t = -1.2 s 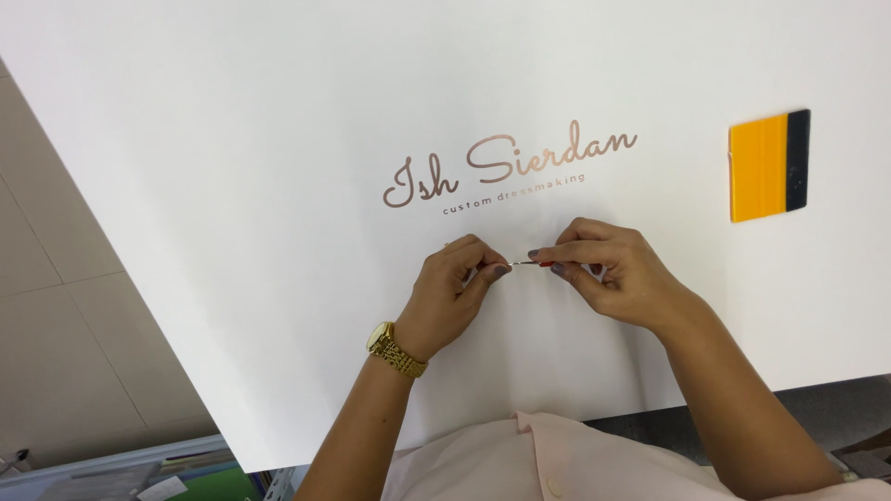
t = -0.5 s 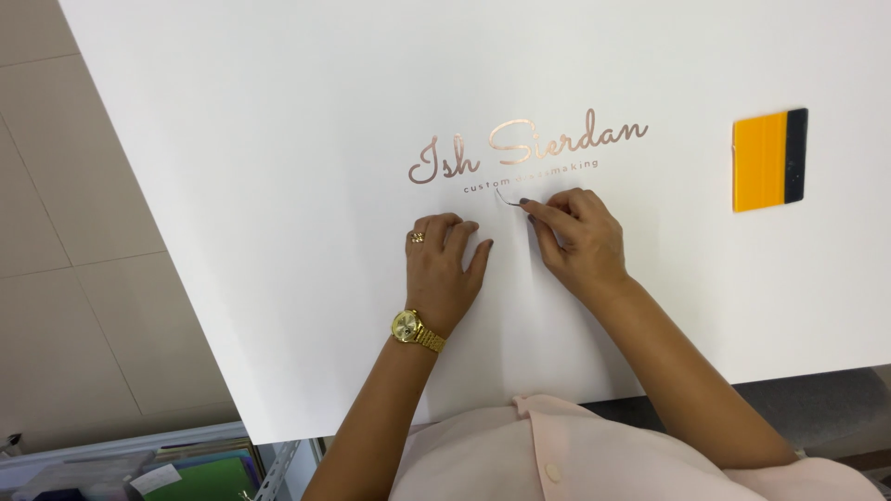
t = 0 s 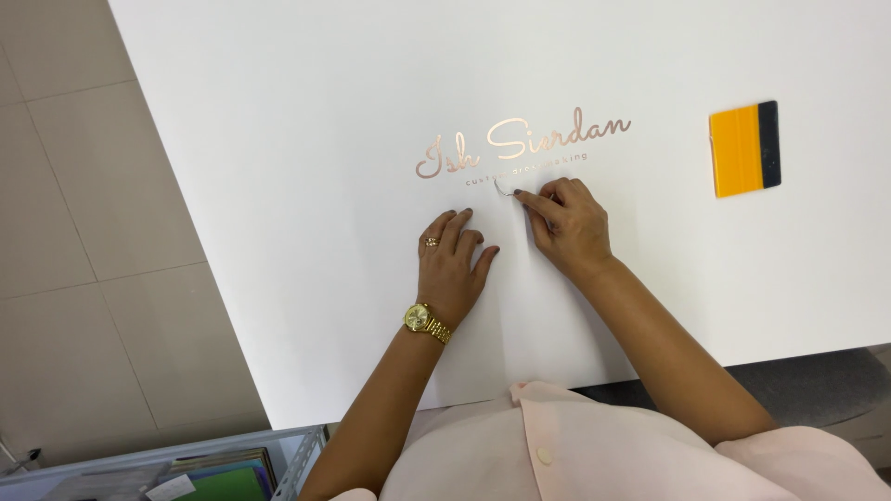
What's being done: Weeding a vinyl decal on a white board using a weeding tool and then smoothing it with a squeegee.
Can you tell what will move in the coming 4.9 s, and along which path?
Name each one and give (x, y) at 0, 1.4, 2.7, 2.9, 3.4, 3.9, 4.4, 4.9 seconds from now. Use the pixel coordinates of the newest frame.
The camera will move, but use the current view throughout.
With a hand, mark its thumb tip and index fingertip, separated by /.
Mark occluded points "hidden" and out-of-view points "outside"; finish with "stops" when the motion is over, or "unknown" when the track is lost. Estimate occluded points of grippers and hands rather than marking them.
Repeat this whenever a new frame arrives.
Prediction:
red curved-tip weeding tweezers: (530, 202) (533, 203) (529, 197) (529, 196) (529, 197) (529, 197) (601, 199) (816, 161)
left hand: (494, 246)/(478, 241) (505, 242)/(493, 184) (511, 252)/(480, 206) (511, 252)/(481, 206) (512, 254)/(480, 197) (518, 247)/(490, 179) (515, 250)/(482, 179) (486, 246)/(479, 221)
right hand: (534, 200)/(522, 196) (535, 200)/(523, 196) (535, 197)/(521, 196) (533, 197)/(520, 196) (533, 197)/(520, 196) (532, 198)/(521, 195) (608, 216)/(595, 200) (816, 172)/(820, 148)

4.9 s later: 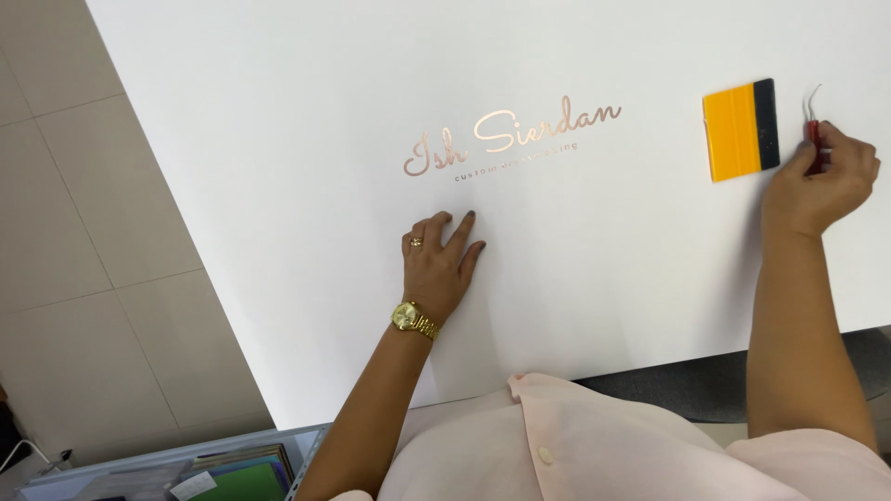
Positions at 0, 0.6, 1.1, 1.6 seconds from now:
red curved-tip weeding tweezers: (813, 136) (804, 149) (795, 161) (795, 161)
yellow squeegee with black edge: (741, 129) (743, 131) (454, 191) (665, 129)
left hand: (478, 240)/(470, 215) (467, 247)/(468, 251) (260, 304)/(229, 327) (260, 305)/(232, 331)
right hand: (815, 148)/(818, 123) (698, 129)/(800, 90) (439, 205)/(460, 157) (640, 130)/(703, 96)

